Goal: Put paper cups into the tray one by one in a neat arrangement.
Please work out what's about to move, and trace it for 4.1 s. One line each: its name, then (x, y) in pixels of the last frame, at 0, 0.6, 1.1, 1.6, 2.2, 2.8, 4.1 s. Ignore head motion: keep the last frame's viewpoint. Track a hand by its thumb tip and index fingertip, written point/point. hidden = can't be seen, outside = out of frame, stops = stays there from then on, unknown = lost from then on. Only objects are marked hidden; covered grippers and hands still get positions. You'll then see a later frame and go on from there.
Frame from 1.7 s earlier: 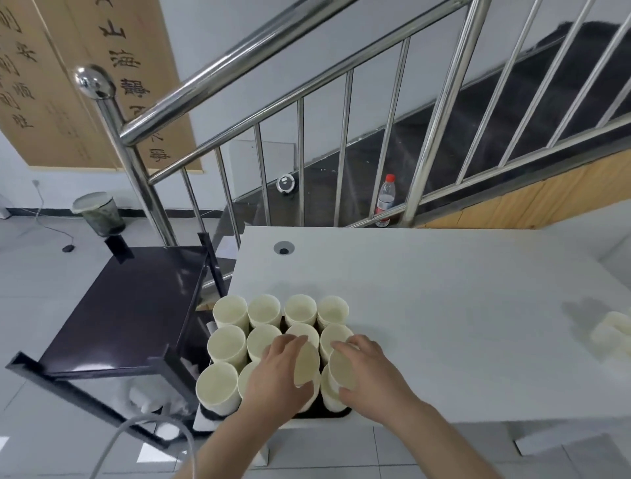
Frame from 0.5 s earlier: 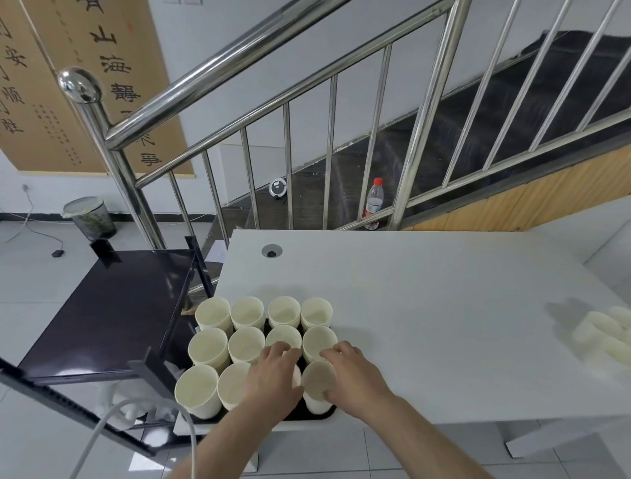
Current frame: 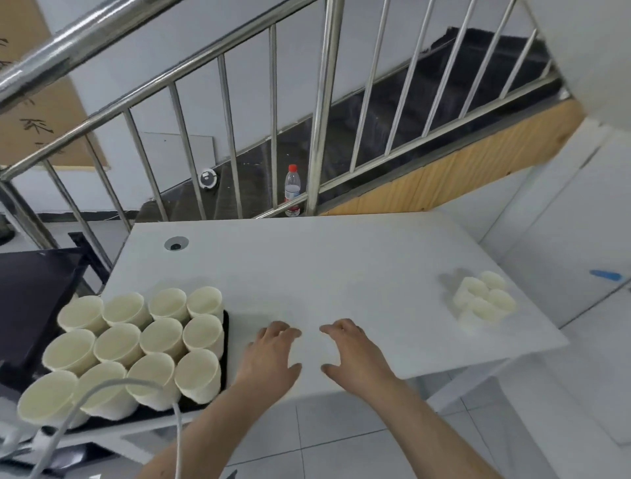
white paper cup: (480, 314) (480, 314) (482, 308) (449, 297) (434, 295) (419, 287) (369, 314)
white paper cup: (470, 292) (470, 292) (470, 292) (470, 292) (470, 292) (435, 293) (386, 304)
left hand: (302, 355)/(302, 322) (432, 344)/(432, 318) (437, 302)/(437, 285) (432, 303)/(429, 281) (440, 305)/(433, 274) (423, 294)/(418, 268) (371, 325)/(352, 291)
right hand: (322, 359)/(321, 320) (477, 352)/(477, 324) (479, 315)/(481, 307) (456, 305)/(451, 307) (460, 293)/(456, 284) (449, 293)/(443, 295) (391, 315)/(376, 283)

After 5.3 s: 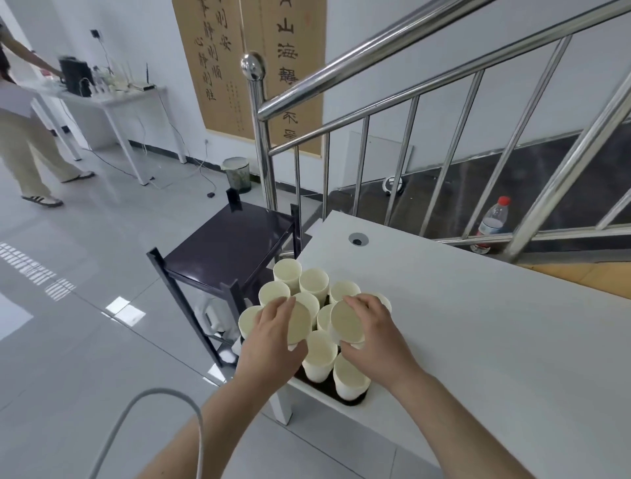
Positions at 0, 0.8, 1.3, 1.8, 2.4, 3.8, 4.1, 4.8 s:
white paper cup: (295, 322) (271, 285) (275, 293) stops
white paper cup: (347, 322) (301, 294) (301, 305) stops
left hand: (303, 335)/(293, 290) (271, 287)/(273, 254) (277, 297)/(280, 273) (275, 295)/(281, 275) (333, 308)/(343, 283) outside outside outside
right hand: (343, 338)/(343, 292) (290, 300)/(297, 267) (287, 306)/(301, 280) (291, 307)/(304, 285) (360, 321)/(365, 293) outside outside outside

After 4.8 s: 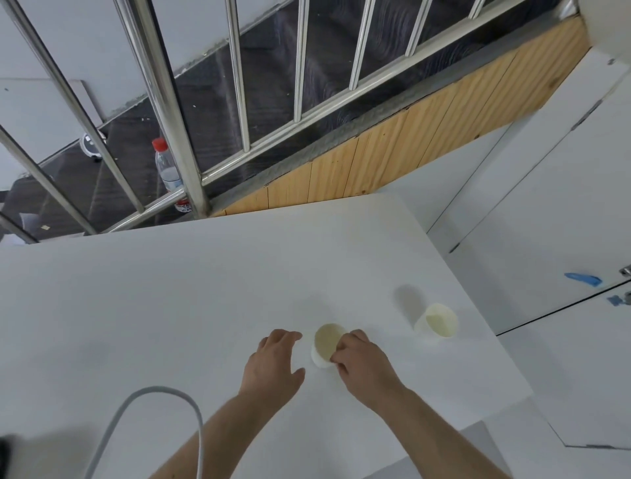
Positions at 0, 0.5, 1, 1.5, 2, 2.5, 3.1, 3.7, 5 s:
white paper cup: (328, 345) (334, 344) (327, 339) (314, 329) (279, 348) outside outside outside outside
white paper cup: (437, 323) (437, 323) (433, 320) (374, 317) (338, 339) (282, 436) outside outside outside
left hand: (305, 360)/(301, 324) (334, 358)/(327, 310) (327, 352)/(331, 309) (313, 343)/(317, 298) (278, 365)/(282, 314) outside/(201, 431) outside outside outside
right hand: (340, 355)/(330, 354) (378, 346)/(370, 324) (421, 330)/(440, 300) (370, 332)/(372, 292) (332, 356)/(335, 307) (273, 467)/(271, 399) outside outside outside

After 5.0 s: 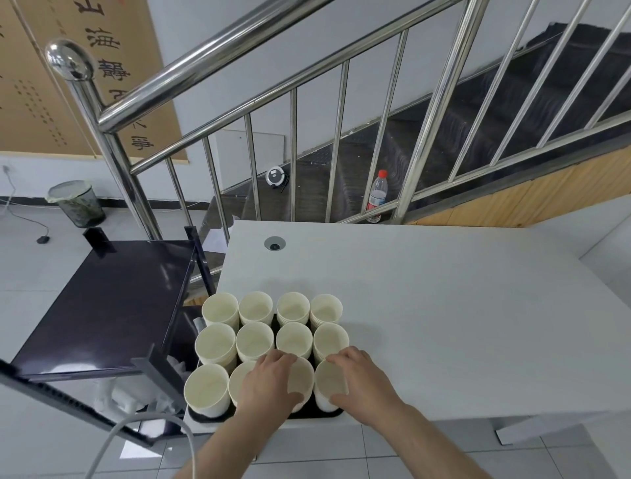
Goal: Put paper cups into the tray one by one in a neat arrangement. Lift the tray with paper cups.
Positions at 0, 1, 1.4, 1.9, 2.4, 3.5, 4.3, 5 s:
white paper cup: (216, 345) (216, 345) (216, 345) (216, 345) (216, 345) (217, 329) (155, 323) outside
white paper cup: (254, 342) (254, 342) (254, 342) (254, 342) (254, 342) (259, 324) (206, 312) (2, 357)
white paper cup: (298, 381) (295, 382) (295, 382) (295, 382) (295, 382) (302, 361) (259, 345) (41, 414)
white paper cup: (330, 383) (335, 383) (335, 383) (335, 383) (335, 383) (343, 359) (305, 337) (110, 407)
black tray with paper cups: (271, 359) (271, 359) (271, 359) (271, 359) (277, 362) (279, 341) (233, 329) (53, 378)
left hand: (303, 387)/(300, 347) (197, 330)/(195, 330) (206, 355)/(212, 328) (185, 342)/(190, 338) (202, 378)/(204, 372) (211, 363)/(204, 369) (156, 363)/(149, 367) outside
right hand: (334, 391)/(325, 351) (355, 335)/(361, 329) (351, 346)/(349, 343) (346, 363)/(347, 357) (337, 373)/(337, 370) (342, 351)/(347, 350) (303, 328)/(318, 329) (151, 380)/(160, 380)

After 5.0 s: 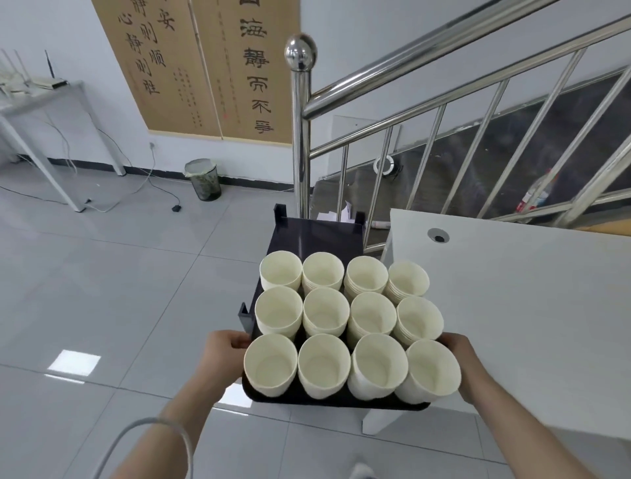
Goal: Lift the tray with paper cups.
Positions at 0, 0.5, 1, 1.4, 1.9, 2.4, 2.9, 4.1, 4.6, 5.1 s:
white paper cup: (279, 311) (214, 269) (192, 221) (206, 195) (255, 192) (302, 202) (322, 223) (323, 227) (323, 230) (317, 214)
white paper cup: (325, 312) (257, 271) (227, 229) (231, 212) (272, 213) (307, 228) (322, 248) (323, 250) (323, 253) (316, 233)
white paper cup: (378, 365) (293, 312) (243, 264) (225, 249) (254, 248) (274, 256) (287, 271) stops
white paper cup: (431, 370) (334, 314) (272, 269) (242, 264) (263, 270) (269, 281) (279, 294) stops
black tray with paper cups: (343, 335) (271, 290) (237, 246) (233, 231) (270, 232) (299, 245) (313, 263) (314, 264) (315, 267) (313, 260)
left hand: (269, 355)/(257, 355) (202, 301)/(197, 308) (181, 244)/(179, 249) (194, 220)/(195, 221) (242, 209)/(245, 209) (290, 209)/(296, 211) (310, 228)/(317, 228) (310, 229)/(317, 230) (309, 229)/(316, 231) (315, 194)/(321, 195)
right hand: (425, 352)/(424, 353) (341, 311)/(344, 311) (289, 268)/(300, 281) (270, 268)/(272, 275) (288, 276)/(290, 283) (288, 293)/(285, 294) (292, 306)/(291, 306) (296, 304)/(292, 298) (294, 306)/(293, 305) (313, 302)/(320, 305)

